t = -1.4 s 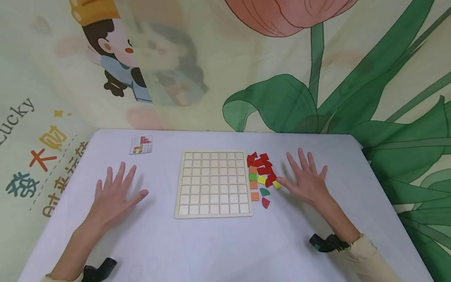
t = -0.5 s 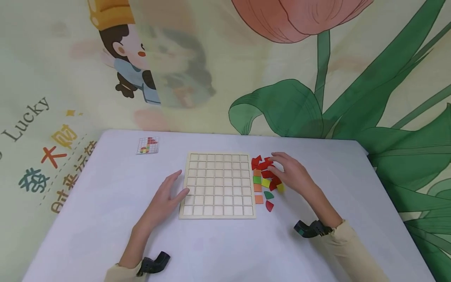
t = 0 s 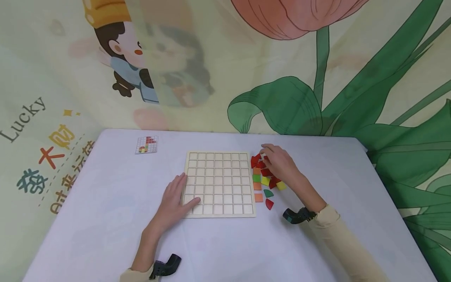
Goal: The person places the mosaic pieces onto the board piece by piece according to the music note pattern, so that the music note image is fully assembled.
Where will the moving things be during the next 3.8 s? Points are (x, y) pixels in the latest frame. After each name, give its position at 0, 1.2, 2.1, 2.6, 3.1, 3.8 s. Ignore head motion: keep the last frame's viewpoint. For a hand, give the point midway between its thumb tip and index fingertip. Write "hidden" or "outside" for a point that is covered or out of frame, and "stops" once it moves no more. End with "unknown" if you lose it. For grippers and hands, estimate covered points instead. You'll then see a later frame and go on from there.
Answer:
red square tile: (261, 164) (226, 155) (218, 157) stops
right hand: (261, 161) (224, 158) (215, 160) (216, 161) (224, 187) (271, 190)

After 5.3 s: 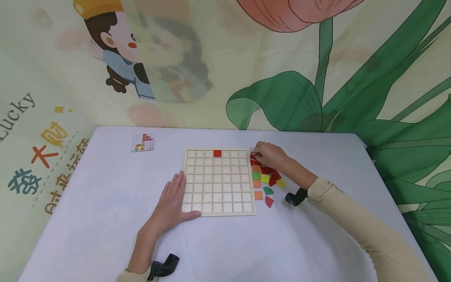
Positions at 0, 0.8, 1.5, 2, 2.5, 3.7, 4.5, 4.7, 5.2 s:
red square tile: (254, 157) (222, 164) (217, 161) stops
red square tile: (266, 170) (266, 170) (266, 170) (266, 170) (266, 170) (264, 168) (233, 168) (219, 169) (216, 169)
right hand: (253, 159) (220, 167) (215, 166) (231, 181) (257, 191) (265, 175) (233, 171) (219, 171) (214, 172)

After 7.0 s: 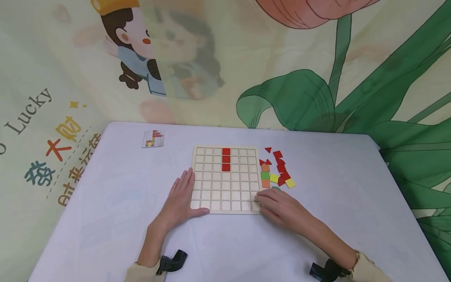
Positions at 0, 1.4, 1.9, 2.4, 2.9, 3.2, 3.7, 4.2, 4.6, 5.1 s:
orange square tile: (266, 184) (266, 184) (266, 186) (266, 171) (229, 177) (226, 177) stops
right hand: (255, 207) (265, 191) (266, 192) (263, 182) (228, 182) (223, 180) (221, 181) (224, 185) (252, 188) (267, 181)

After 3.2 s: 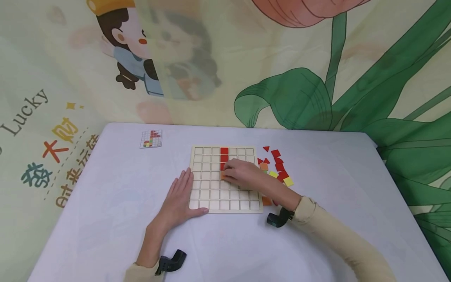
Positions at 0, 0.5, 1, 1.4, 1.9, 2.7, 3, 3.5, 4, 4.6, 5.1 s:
light green square tile: (263, 174) (263, 174) (263, 174) (263, 174) (263, 174) (263, 177) (239, 186) (224, 185) stops
right hand: (221, 180) (219, 181) (222, 184) (250, 187) (266, 180) (260, 183) (238, 189) (223, 191) (226, 191) (262, 174) (263, 176)

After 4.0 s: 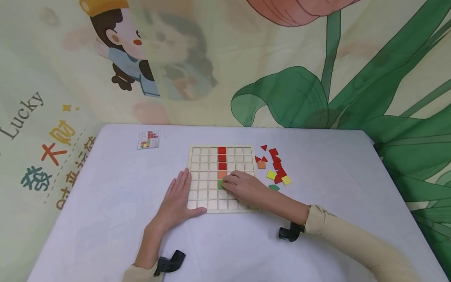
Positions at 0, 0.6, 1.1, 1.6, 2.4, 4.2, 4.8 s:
orange square tile: (261, 165) (261, 165) (260, 167) (260, 168) (222, 194) stops
right hand: (225, 190) (259, 172) (261, 174) (257, 175) (219, 200) unknown

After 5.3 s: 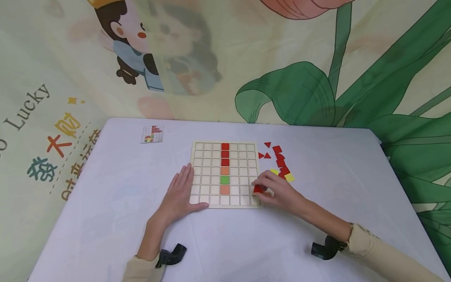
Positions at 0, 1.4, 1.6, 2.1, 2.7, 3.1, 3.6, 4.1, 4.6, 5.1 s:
red quarter-circle tile: (259, 190) (228, 200) (228, 200) (226, 200) stops
right hand: (252, 194) (225, 203) (225, 204) (222, 203) (223, 203) (220, 204) (224, 207) (258, 164) (271, 140) (268, 147)

